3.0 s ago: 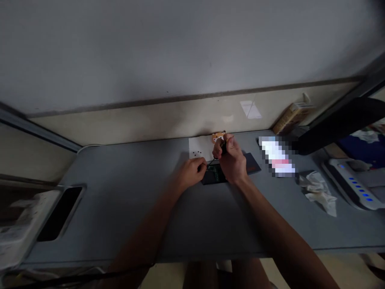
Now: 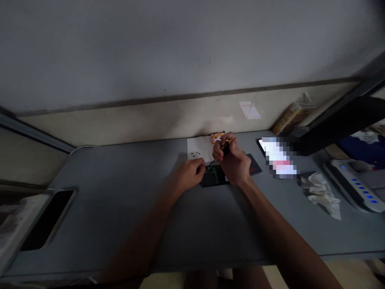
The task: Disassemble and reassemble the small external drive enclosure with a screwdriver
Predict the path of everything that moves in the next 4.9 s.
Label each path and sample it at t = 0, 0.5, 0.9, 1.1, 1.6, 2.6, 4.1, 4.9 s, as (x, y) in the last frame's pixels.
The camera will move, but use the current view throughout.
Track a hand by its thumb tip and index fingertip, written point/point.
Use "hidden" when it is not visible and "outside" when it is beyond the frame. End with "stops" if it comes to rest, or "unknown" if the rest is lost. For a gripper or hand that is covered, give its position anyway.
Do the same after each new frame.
black and yellow screwdriver: (224, 150) (231, 147) (248, 142) (249, 144) (251, 146) (242, 150) (253, 151) (248, 153)
green circuit board: (216, 174) (216, 174) (216, 174) (216, 174) (219, 174) (215, 198) (215, 201) (218, 204)
left hand: (201, 167)/(204, 171) (207, 167)/(209, 168) (206, 161)/(207, 163) (206, 155)/(207, 157) (222, 167)/(220, 155) (223, 210)/(215, 188) (222, 210)/(223, 190) (223, 215)/(227, 198)
right hand: (231, 136)/(224, 146) (248, 126)/(236, 141) (267, 119)/(254, 136) (263, 124)/(257, 137) (264, 130)/(262, 137) (240, 131)/(242, 142) (266, 131)/(265, 142) (263, 138)/(263, 145)

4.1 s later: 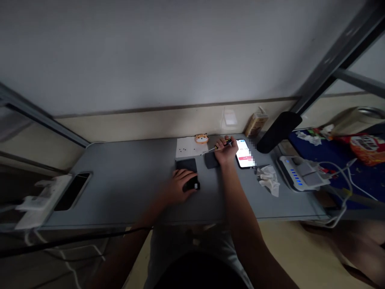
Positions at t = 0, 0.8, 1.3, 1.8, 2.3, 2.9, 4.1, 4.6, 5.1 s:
left hand: (195, 188)/(198, 175) (196, 192)/(200, 181) (193, 157)/(194, 156) (196, 150)/(197, 151) (181, 160)/(184, 162) (178, 160)/(182, 161) (177, 156)/(180, 159) stops
right hand: (229, 133)/(228, 141) (228, 138)/(226, 143) (222, 137)/(222, 143) (235, 138)/(234, 143) (234, 138)/(233, 143) (229, 137)/(229, 142) (225, 135)/(224, 140) (209, 141)/(214, 144) (209, 152)/(209, 151)

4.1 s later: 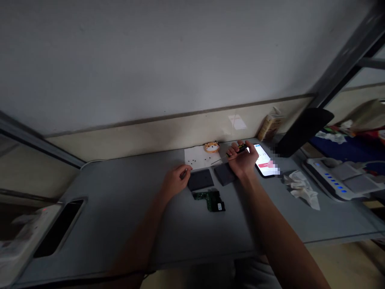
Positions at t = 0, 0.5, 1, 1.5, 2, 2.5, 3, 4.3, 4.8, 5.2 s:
black and yellow screwdriver: (237, 152) (244, 147) (230, 158) (229, 158) (228, 159) (227, 158) (229, 160) (226, 160) (226, 159) (229, 158)
left hand: (189, 170)/(192, 172) (189, 168)/(192, 172) (190, 168)/(193, 172) (189, 167)/(192, 171) (189, 167)/(191, 173) (187, 170)/(190, 175) (189, 180)/(193, 181) (188, 182)/(193, 182) (181, 176)/(185, 176) (185, 177)/(178, 188)
right hand: (243, 139)/(243, 146) (232, 148)/(236, 151) (224, 161)/(223, 160) (221, 159)/(221, 159) (222, 159)/(221, 160) (221, 158)/(221, 160) (222, 159)/(222, 161) (220, 160)/(220, 161) (216, 159)/(220, 162) (219, 158)/(223, 161)

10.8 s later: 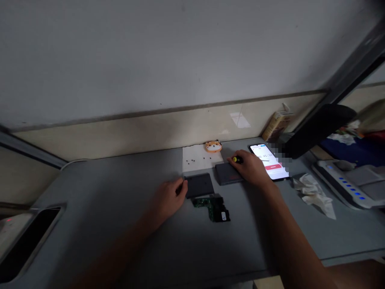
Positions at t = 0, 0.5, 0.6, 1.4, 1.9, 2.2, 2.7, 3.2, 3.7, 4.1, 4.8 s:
black and yellow screwdriver: (237, 160) (232, 164) (233, 164) (220, 184) (209, 185) (210, 186) (210, 188) (249, 169) (228, 159) (229, 159) (233, 160)
green circuit board: (215, 207) (215, 207) (215, 207) (207, 175) (199, 179) (199, 181) (199, 182) (201, 182) stops
left hand: (185, 183)/(178, 196) (180, 181)/(183, 185) (180, 181)/(183, 182) (178, 181)/(182, 177) (179, 182)/(183, 183) (179, 181)/(184, 181) (180, 182)/(184, 181) (182, 179)/(185, 173) (205, 192)/(208, 175) (204, 192)/(206, 174) (203, 193)/(205, 177)
right hand: (228, 158)/(231, 162) (223, 163)/(226, 167) (223, 164)/(227, 168) (212, 191)/(210, 183) (202, 192)/(201, 182) (201, 193)/(200, 184) (202, 194)/(201, 185) (288, 153)/(247, 153) (225, 150)/(225, 159) (230, 149)/(226, 158) (243, 146)/(233, 159)

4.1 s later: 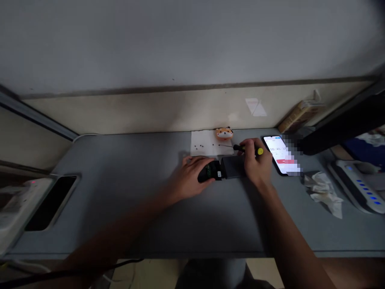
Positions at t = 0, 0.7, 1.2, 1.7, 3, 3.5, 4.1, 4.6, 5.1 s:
black and yellow screwdriver: (242, 148) (247, 150) (244, 157) (242, 159) (244, 160) (239, 160) (237, 162) (231, 154) (227, 146)
left hand: (211, 178)/(214, 161) (210, 178)/(213, 164) (209, 170)/(210, 160) (207, 166)/(208, 168) (213, 173)/(208, 168) (213, 180)/(214, 161) (213, 179)/(214, 162) (214, 178)/(213, 168) (213, 178)/(213, 170)
right hand: (247, 138)/(239, 147) (262, 136)/(246, 148) (262, 137)/(244, 153) (257, 139)/(241, 156) (259, 141)/(245, 157) (245, 142)/(238, 159) (240, 146)/(236, 163) (222, 143)/(227, 158) (217, 136)/(225, 151)

